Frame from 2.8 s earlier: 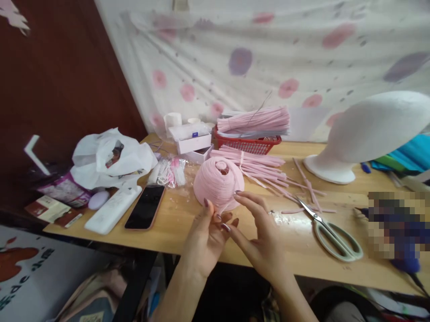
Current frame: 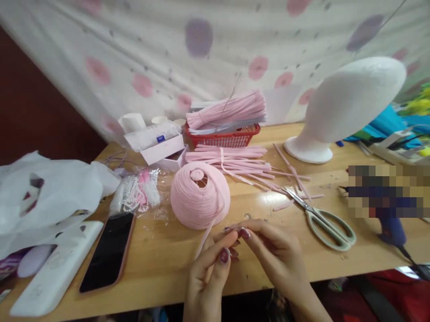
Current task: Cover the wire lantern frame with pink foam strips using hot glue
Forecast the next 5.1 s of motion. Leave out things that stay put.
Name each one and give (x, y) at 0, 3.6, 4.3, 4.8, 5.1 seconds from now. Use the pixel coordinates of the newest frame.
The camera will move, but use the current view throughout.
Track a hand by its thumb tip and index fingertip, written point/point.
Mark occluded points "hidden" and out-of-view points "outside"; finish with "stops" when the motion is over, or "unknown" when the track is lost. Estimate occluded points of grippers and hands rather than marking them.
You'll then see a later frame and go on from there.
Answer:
right hand: (241, 231)/(229, 229) (233, 180)/(220, 177) (218, 192)/(217, 194) (229, 209)/(219, 201) (227, 244)/(219, 212)

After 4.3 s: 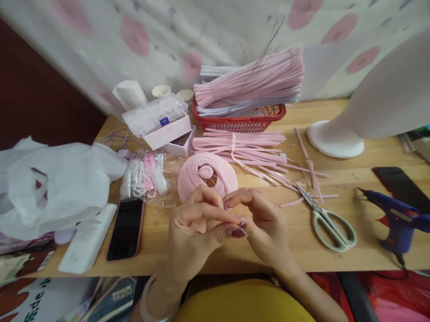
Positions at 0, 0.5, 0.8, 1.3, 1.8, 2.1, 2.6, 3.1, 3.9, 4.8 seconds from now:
pink strip-covered dome lantern frame: (207, 181) (207, 181) (207, 181) (207, 181) (207, 181) (207, 181) (215, 190) (215, 193) stops
left hand: (245, 228)/(241, 225) (166, 231)/(182, 245) outside/(219, 309) (177, 317)/(194, 301) unknown
right hand: (230, 215)/(228, 210) (246, 260)/(230, 222) (242, 308)/(230, 239) (255, 243)/(244, 244) (255, 220)/(247, 216) (250, 206)/(250, 198) (234, 185)/(225, 176) (228, 194)/(218, 185) (230, 201)/(214, 182) (232, 198)/(218, 179)

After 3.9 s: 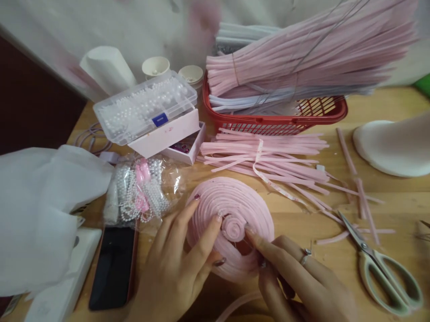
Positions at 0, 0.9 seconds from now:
left hand: (207, 244)/(216, 219) (208, 213)/(207, 188)

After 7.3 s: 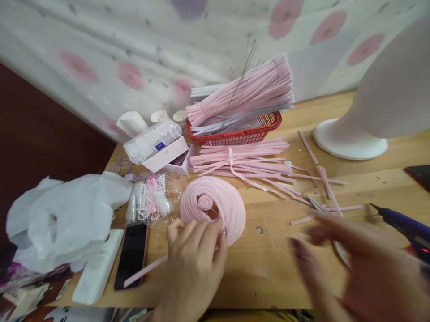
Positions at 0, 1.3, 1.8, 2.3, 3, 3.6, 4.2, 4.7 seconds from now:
pink strip-covered dome lantern frame: (213, 211) (208, 207) (210, 203) (211, 202) (212, 204) (212, 205) (210, 207) (207, 208)
left hand: (218, 230)/(224, 227) (202, 210)/(205, 195) (202, 209)/(206, 195) (201, 209)/(206, 196) (199, 210)/(207, 197) (196, 212)/(212, 200) (203, 209)/(205, 193) (189, 205)/(194, 194)
right hand: (281, 242)/(283, 210) (219, 218)/(212, 210) (222, 219)/(215, 205) (224, 216)/(214, 204) (223, 220)/(214, 204) (226, 219)/(215, 208) (225, 220)/(215, 208) (219, 222)/(212, 207)

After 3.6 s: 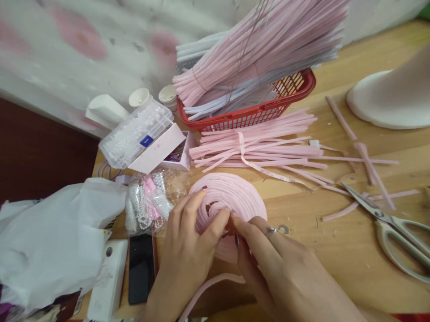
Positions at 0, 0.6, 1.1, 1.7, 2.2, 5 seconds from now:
pink strip-covered dome lantern frame: (227, 216) (225, 221) (222, 223) (219, 225) (221, 227) hidden
left hand: (207, 224)/(226, 210) (216, 224)/(216, 203) (197, 220)/(202, 207) (195, 230)/(201, 216) (218, 235)/(198, 202) unknown
right hand: (252, 242)/(232, 222) (250, 243)/(232, 222) (240, 243)/(228, 221) (242, 244)/(227, 222) (251, 256)/(237, 230) unknown

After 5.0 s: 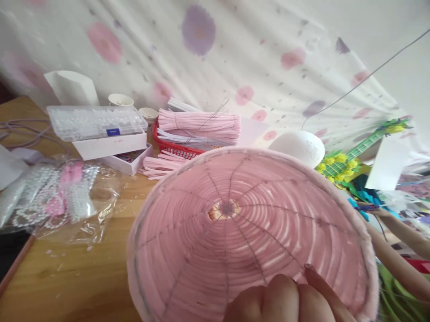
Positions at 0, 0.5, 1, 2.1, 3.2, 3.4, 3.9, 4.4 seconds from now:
pink strip-covered dome lantern frame: hidden hidden (215, 196) (165, 230) (168, 219) (167, 220) (162, 226) (160, 232)

